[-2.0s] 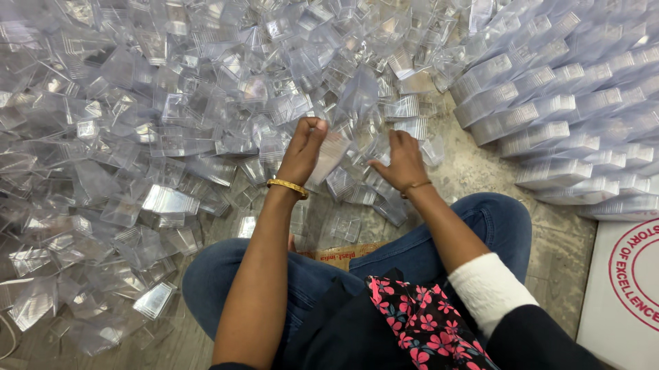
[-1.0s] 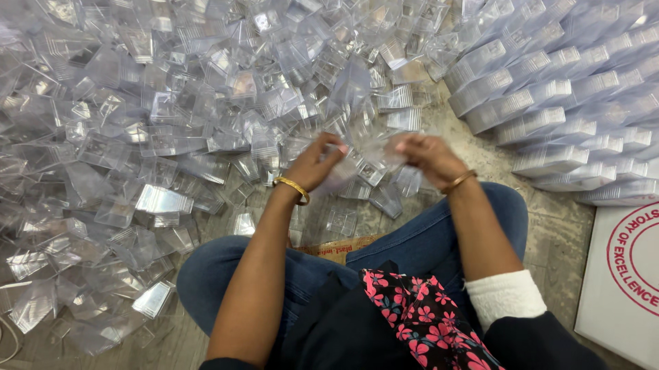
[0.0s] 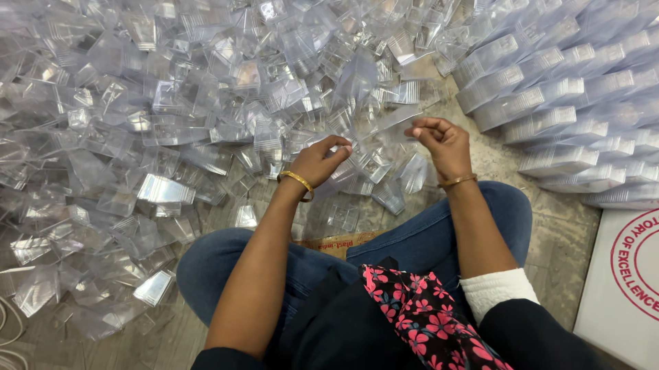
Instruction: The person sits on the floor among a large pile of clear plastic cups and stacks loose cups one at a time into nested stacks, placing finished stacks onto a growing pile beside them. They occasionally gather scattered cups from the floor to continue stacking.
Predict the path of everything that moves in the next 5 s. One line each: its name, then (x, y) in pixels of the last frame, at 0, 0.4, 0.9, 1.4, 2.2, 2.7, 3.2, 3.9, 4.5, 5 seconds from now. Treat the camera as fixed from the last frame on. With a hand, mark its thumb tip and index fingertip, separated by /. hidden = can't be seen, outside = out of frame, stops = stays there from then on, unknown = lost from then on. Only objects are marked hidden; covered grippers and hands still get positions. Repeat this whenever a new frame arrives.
stack of clear plastic cups: (336, 173) (357, 183) (338, 163) (357, 190) (341, 164) (343, 178) (323, 162) (306, 140) (340, 171) (353, 179)
clear plastic cup: (393, 123) (374, 160) hidden hidden hidden hidden hidden hidden hidden hidden
clear plastic cup: (414, 173) (412, 169) (410, 165) (393, 158) hidden hidden hidden hidden hidden hidden
clear plastic cup: hidden (437, 131) (437, 131) (437, 131) (413, 130) (375, 138) hidden hidden hidden hidden
clear plastic cup: hidden hidden hidden hidden hidden hidden hidden (410, 168) (370, 123) hidden
left hand: (349, 150)/(345, 147) (369, 156)/(371, 136) (336, 118)/(344, 127) (372, 154)/(376, 142) (325, 111)/(356, 116) (349, 128)/(368, 135) (319, 107)/(343, 115) (290, 96)/(326, 92) (339, 117)/(372, 124) (337, 123)/(366, 129)
right hand: (417, 131)/(417, 123) (399, 154)/(392, 142) (419, 157)/(421, 151) (408, 157)/(403, 152) (433, 129)/(431, 124) (405, 135)/(399, 128) (413, 150)/(428, 138) (402, 177)/(404, 176) (405, 120)/(397, 114) (337, 203)/(362, 155)

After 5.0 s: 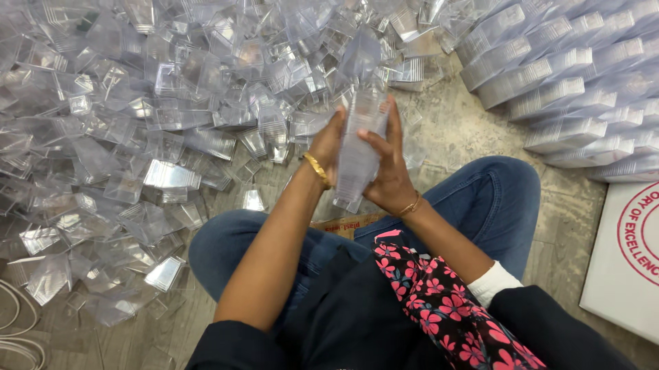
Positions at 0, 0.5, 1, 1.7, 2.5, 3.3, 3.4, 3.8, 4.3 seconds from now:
stack of clear plastic cups: (358, 149) (493, 103) (504, 85) stops
stack of clear plastic cups: hidden hidden (301, 93) (330, 112) (333, 119) (335, 101) (337, 102) (327, 91) (314, 76)
left hand: (338, 104)/(367, 110) (289, 80)/(286, 71) (309, 89)/(306, 79) (339, 100)/(334, 93) (337, 94)/(332, 97) (334, 85)/(332, 71) (338, 86)/(332, 70) (335, 82)/(326, 66) (286, 67)/(294, 46)
right hand: (341, 183)/(365, 131) (479, 90)/(498, 97) (406, 163)/(438, 121) (385, 111)/(394, 99) (440, 91)/(441, 89) (359, 123)/(359, 107) (358, 117)/(359, 99) (366, 120)/(376, 93) (361, 204)/(363, 168)

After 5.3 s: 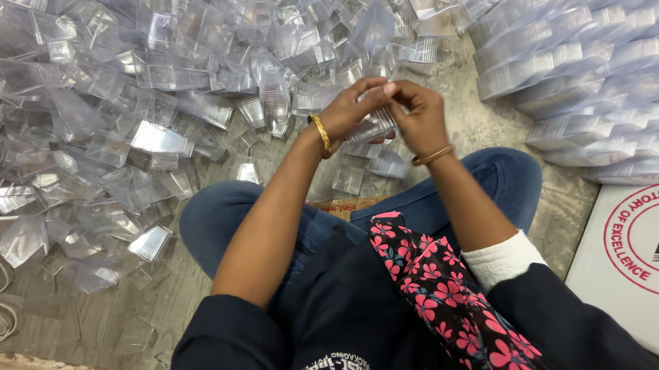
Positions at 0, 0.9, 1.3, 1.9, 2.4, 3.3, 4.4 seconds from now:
stack of clear plastic cups: (369, 123) (338, 93) (342, 95) (346, 105) (350, 118) (341, 134) (335, 115)
clear plastic cup: (389, 164) (398, 128) (402, 135) (399, 128) (378, 107) hidden hidden
left hand: (380, 86)/(378, 81) (337, 51)/(342, 54) (344, 55)/(347, 57) (357, 73)/(353, 72) (368, 103)/(371, 85) (361, 108)/(353, 103) (336, 73)/(341, 89)
right hand: (392, 93)/(390, 86) (395, 147)/(410, 109) (401, 145)/(412, 124) (417, 134)/(412, 126) (400, 113)/(386, 106) (399, 121)/(395, 121) (382, 32)/(384, 18)

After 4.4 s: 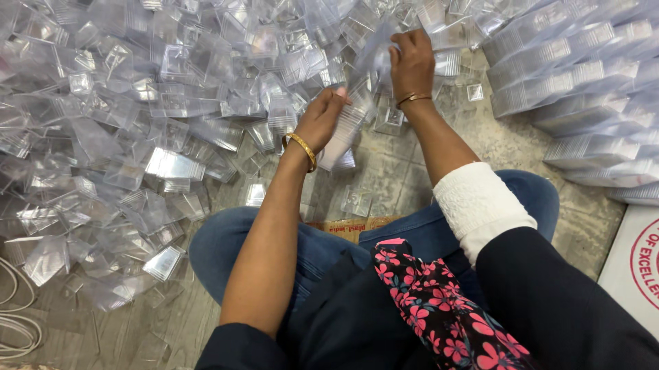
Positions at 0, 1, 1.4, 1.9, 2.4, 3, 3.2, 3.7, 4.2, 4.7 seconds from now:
stack of clear plastic cups: (343, 132) (363, 145) (355, 144) (364, 145) (361, 157) (389, 157) (467, 140) (525, 107) stops
left hand: (344, 92)/(349, 105) (368, 109)/(378, 103) (362, 104)/(368, 109) (368, 110)/(375, 99) (373, 118)/(377, 102) (373, 118)/(368, 109) (347, 115)/(337, 104) (342, 118)/(331, 110) (336, 114)/(324, 107) (338, 135)/(321, 87)
right hand: (390, 47)/(392, 34) (419, 113)/(417, 105) (429, 119)/(427, 110) (438, 100)/(449, 81) (417, 116)/(418, 118) (387, 170)/(413, 134) (448, 135)/(471, 133) (504, 96)/(515, 102) (347, 161)/(343, 125) (371, 155)/(367, 133)

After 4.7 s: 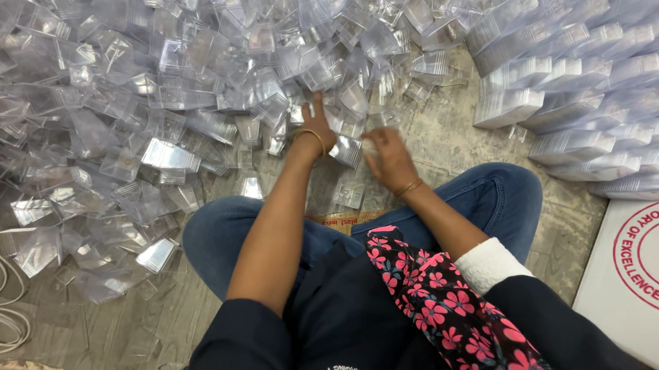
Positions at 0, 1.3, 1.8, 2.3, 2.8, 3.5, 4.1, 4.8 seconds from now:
stack of clear plastic cups: hidden (405, 133) (387, 142) (393, 148) (350, 133) (349, 138) (328, 118) (341, 148)
left hand: (333, 134)/(317, 87) (349, 133)/(354, 107) (397, 138)/(400, 110) (359, 128)/(346, 115) (361, 117)/(357, 111) (361, 101)/(362, 110) (335, 79)/(332, 93) (361, 126)/(354, 114)
right hand: (364, 154)/(361, 131) (423, 128)/(425, 124) (405, 125)/(398, 127) (401, 147)/(397, 145) (389, 140)/(383, 130) (385, 142)/(378, 134) (395, 140)/(396, 136) (371, 125)/(364, 120)

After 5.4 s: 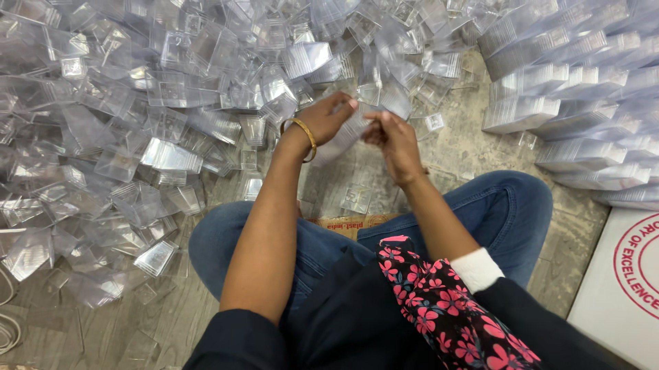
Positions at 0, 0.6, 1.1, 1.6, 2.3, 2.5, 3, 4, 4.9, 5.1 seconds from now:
stack of clear plastic cups: (340, 139) (348, 160) (346, 124) (349, 128) (355, 164) (366, 153) (370, 106) (465, 133) (516, 83) (518, 81)
left hand: (355, 103)/(350, 101) (372, 130)/(366, 116) (351, 86)/(361, 92) (354, 87)/(362, 97) (381, 140)/(388, 125) (383, 123)/(393, 109) (348, 73)/(351, 49) (359, 89)/(362, 86) (355, 85)/(366, 89) (358, 88)/(369, 92)
right hand: (378, 117)/(369, 118) (383, 133)/(377, 133) (395, 119)/(389, 92) (399, 150)/(413, 117) (413, 146)/(406, 144) (420, 131)/(401, 137) (360, 163)/(377, 121) (468, 131)/(481, 118) (539, 71)/(531, 86) (492, 119)/(513, 128)

